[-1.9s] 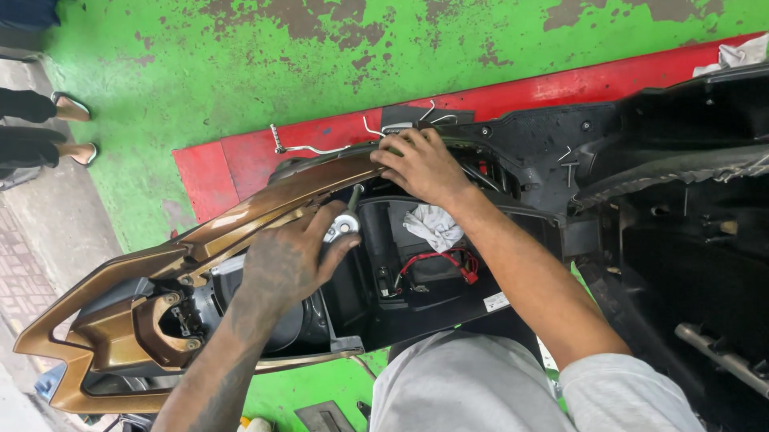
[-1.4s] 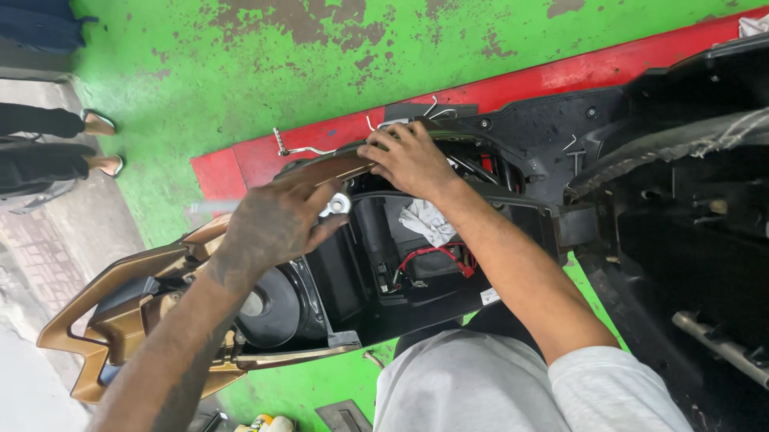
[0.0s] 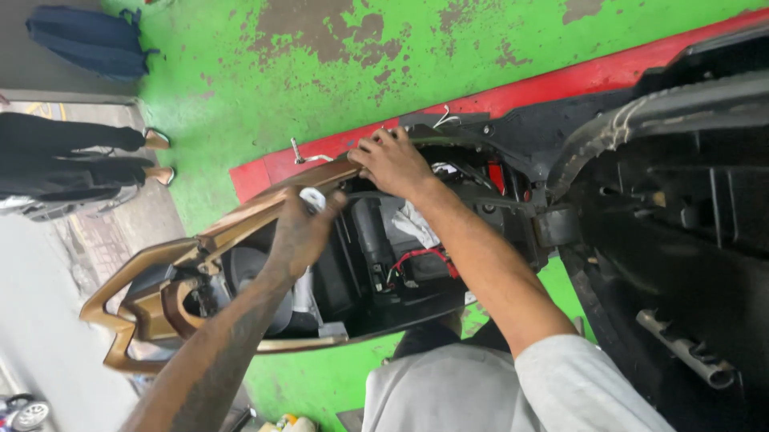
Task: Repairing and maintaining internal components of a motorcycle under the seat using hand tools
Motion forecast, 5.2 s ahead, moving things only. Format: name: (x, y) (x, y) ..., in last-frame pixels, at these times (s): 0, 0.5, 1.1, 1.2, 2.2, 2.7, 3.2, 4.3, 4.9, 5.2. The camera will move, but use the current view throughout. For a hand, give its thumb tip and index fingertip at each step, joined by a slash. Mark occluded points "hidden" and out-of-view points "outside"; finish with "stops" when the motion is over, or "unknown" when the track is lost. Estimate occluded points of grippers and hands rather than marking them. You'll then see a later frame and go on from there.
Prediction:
silver ratchet wrench: (306, 252) (331, 245) (280, 153) (294, 198) (308, 250) (288, 228) (326, 256) hidden (404, 206) hidden
left hand: (352, 207)/(321, 187) (359, 191)/(339, 184) (327, 202)/(333, 196) (335, 206)/(330, 195) (353, 205)/(336, 191) (359, 217)/(346, 204) (341, 211)/(355, 199) (454, 234)/(459, 227) (344, 216)/(344, 208) (345, 218)/(345, 211)
right hand: (362, 176)/(356, 158) (363, 175)/(356, 159) (362, 177)/(354, 158) (362, 176)/(354, 157) (362, 178)/(355, 158) (364, 179)/(357, 158) (361, 185)/(357, 168) (342, 201)/(333, 196) (356, 186)/(349, 163) (370, 183)/(359, 168)

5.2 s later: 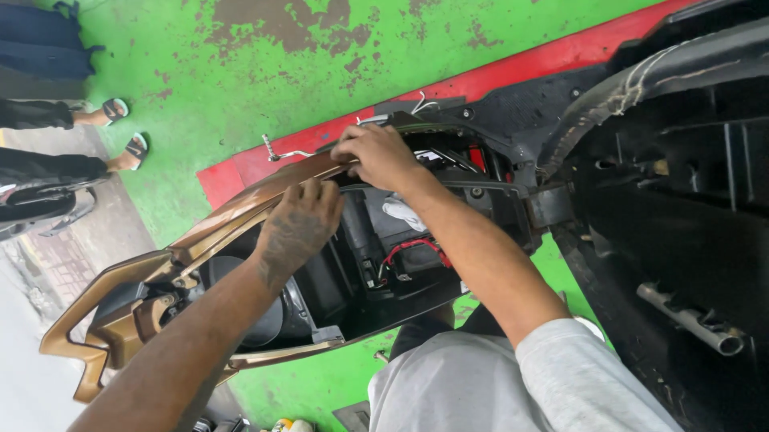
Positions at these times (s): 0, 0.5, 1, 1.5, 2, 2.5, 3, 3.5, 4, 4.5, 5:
socket with extension bar: (324, 187) (322, 182) (321, 183) hidden hidden hidden (317, 184) (280, 197) (275, 193) (327, 208) (390, 226)
left hand: (325, 213)/(324, 206) (314, 212)/(314, 201) (308, 209)/(308, 194) (309, 204)/(306, 187) (315, 208)/(316, 190) (320, 203)/(317, 196) (305, 204)/(306, 195) (316, 196)/(315, 195) (326, 188)/(315, 188) (347, 236)/(365, 224) (382, 247)/(384, 213)
right hand: (348, 175)/(334, 159) (346, 167)/(336, 148) (346, 168)/(337, 147) (346, 167)/(339, 144) (347, 168)/(339, 145) (347, 168)/(338, 143) (347, 168)/(337, 143) (349, 168)/(338, 141) (349, 170)/(338, 143) (351, 173)/(341, 148) (357, 178)/(347, 155)

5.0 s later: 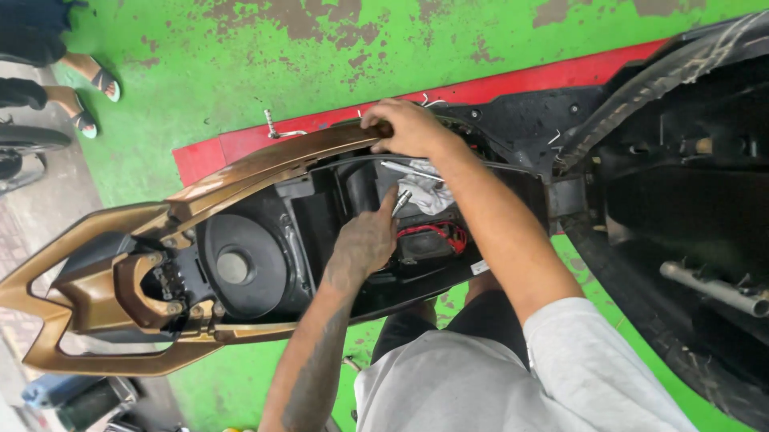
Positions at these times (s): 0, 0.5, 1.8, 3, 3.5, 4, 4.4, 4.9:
silver ratchet wrench: (415, 172) (415, 172) (454, 149) hidden hidden (415, 228) hidden hidden
socket with extension bar: (400, 203) (333, 233) (332, 241) (475, 313) (428, 259) (406, 234) hidden hidden
left hand: (391, 222)/(395, 190) (329, 248)/(318, 234) (317, 245)/(319, 241) (488, 335)/(478, 325) (450, 241)/(450, 239) (435, 244)/(438, 242) (340, 376)/(341, 369) (328, 228)/(296, 210)
right hand: (371, 152)/(364, 127) (443, 174)/(442, 171) (468, 170)/(469, 159) (464, 276)/(459, 250) unknown

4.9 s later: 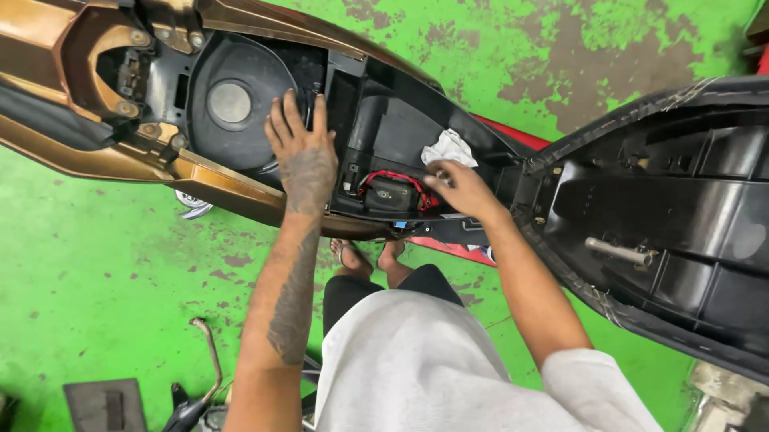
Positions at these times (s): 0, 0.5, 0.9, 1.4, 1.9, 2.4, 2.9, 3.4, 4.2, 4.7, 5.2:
white rag: (449, 150) (449, 150) (449, 150) (449, 150) (449, 150) (436, 157) (383, 131) (411, 141) stops
red battery cable: (400, 178) (400, 178) (395, 180) (395, 172) (406, 155) (406, 164) (380, 145) (427, 176) (427, 176) (379, 200) (381, 198)
black under-seat storage box: (417, 150) (417, 150) (417, 150) (417, 150) (417, 150) (417, 150) (417, 150) (422, 146) (430, 159) stops
black hinged motorcycle seat: (661, 216) (661, 216) (661, 216) (661, 216) (661, 216) (661, 216) (661, 216) (661, 216) (657, 262) stops
left hand: (331, 138)/(318, 100) (321, 129)/(318, 104) (320, 131)/(310, 129) (315, 120)/(316, 127) (319, 124)/(319, 129) (317, 124)/(319, 129) (313, 122)/(321, 125) (321, 128)/(320, 128) (343, 143)/(335, 137) (347, 137)/(340, 139) (348, 138)/(341, 137)
right hand: (426, 179)/(427, 169) (411, 186)/(414, 185) (427, 202)/(430, 211) (422, 199)/(425, 176) (434, 153)/(436, 144) (442, 174)/(442, 162) (408, 127)/(389, 97) (384, 191)/(376, 177) (364, 208)/(374, 194) (372, 206)/(377, 200) (386, 203)/(386, 180)

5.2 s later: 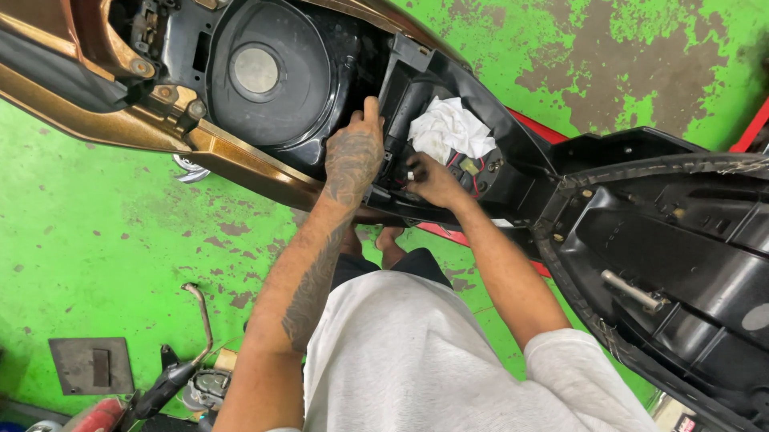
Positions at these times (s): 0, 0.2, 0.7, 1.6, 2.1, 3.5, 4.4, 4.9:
red battery cable: (402, 182) (402, 184) (401, 190) (405, 178) (406, 187) (411, 196) stops
left hand: (382, 119)/(374, 117) (383, 121)/(374, 118) (376, 131)/(371, 107) (378, 145)/(376, 112) (381, 141)/(379, 109) (380, 152)/(378, 108) (383, 138)/(377, 111) (381, 149)/(380, 111)
right hand: (406, 187)/(407, 163) (400, 189)/(407, 150) (401, 199)/(408, 199) (397, 179)/(402, 169) (403, 198)/(403, 197) (402, 185)/(403, 179) (399, 182)/(404, 182) (404, 196)/(400, 190)

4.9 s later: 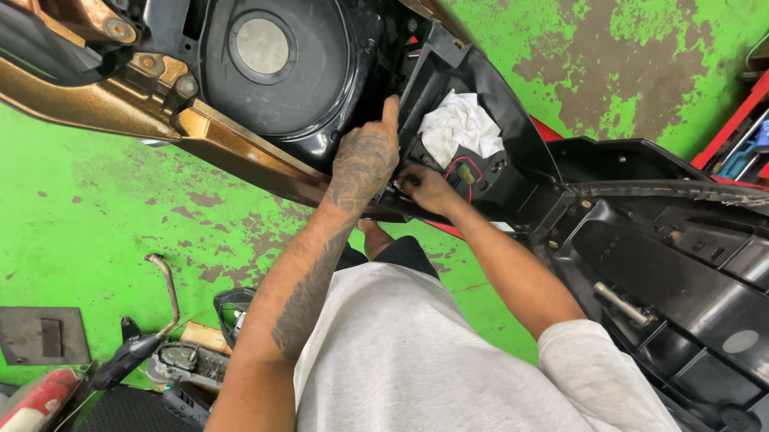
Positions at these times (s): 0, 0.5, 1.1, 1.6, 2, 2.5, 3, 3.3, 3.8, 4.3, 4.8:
red battery cable: (405, 186) (403, 181) (400, 185) hidden hidden hidden (398, 176) (395, 174) (391, 171) hidden hidden
black under-seat storage box: (472, 142) (472, 143) (470, 144) (473, 153) (462, 171) stops
black hinged motorcycle seat: (673, 288) (672, 293) (669, 296) (717, 314) (744, 340) (734, 332) (721, 319) stops
left hand: (391, 141)/(391, 97) (389, 147)/(390, 99) (392, 139)/(389, 96) (380, 132)/(390, 113) (385, 133)/(380, 107) stops
right hand: (400, 185)/(396, 178) (393, 182)/(397, 173) (395, 188)/(392, 181) (396, 180)/(394, 175) (386, 179)/(391, 173) (380, 170)/(387, 165) (390, 183)/(387, 167) (388, 166)/(388, 165) (380, 172)/(384, 172) stops

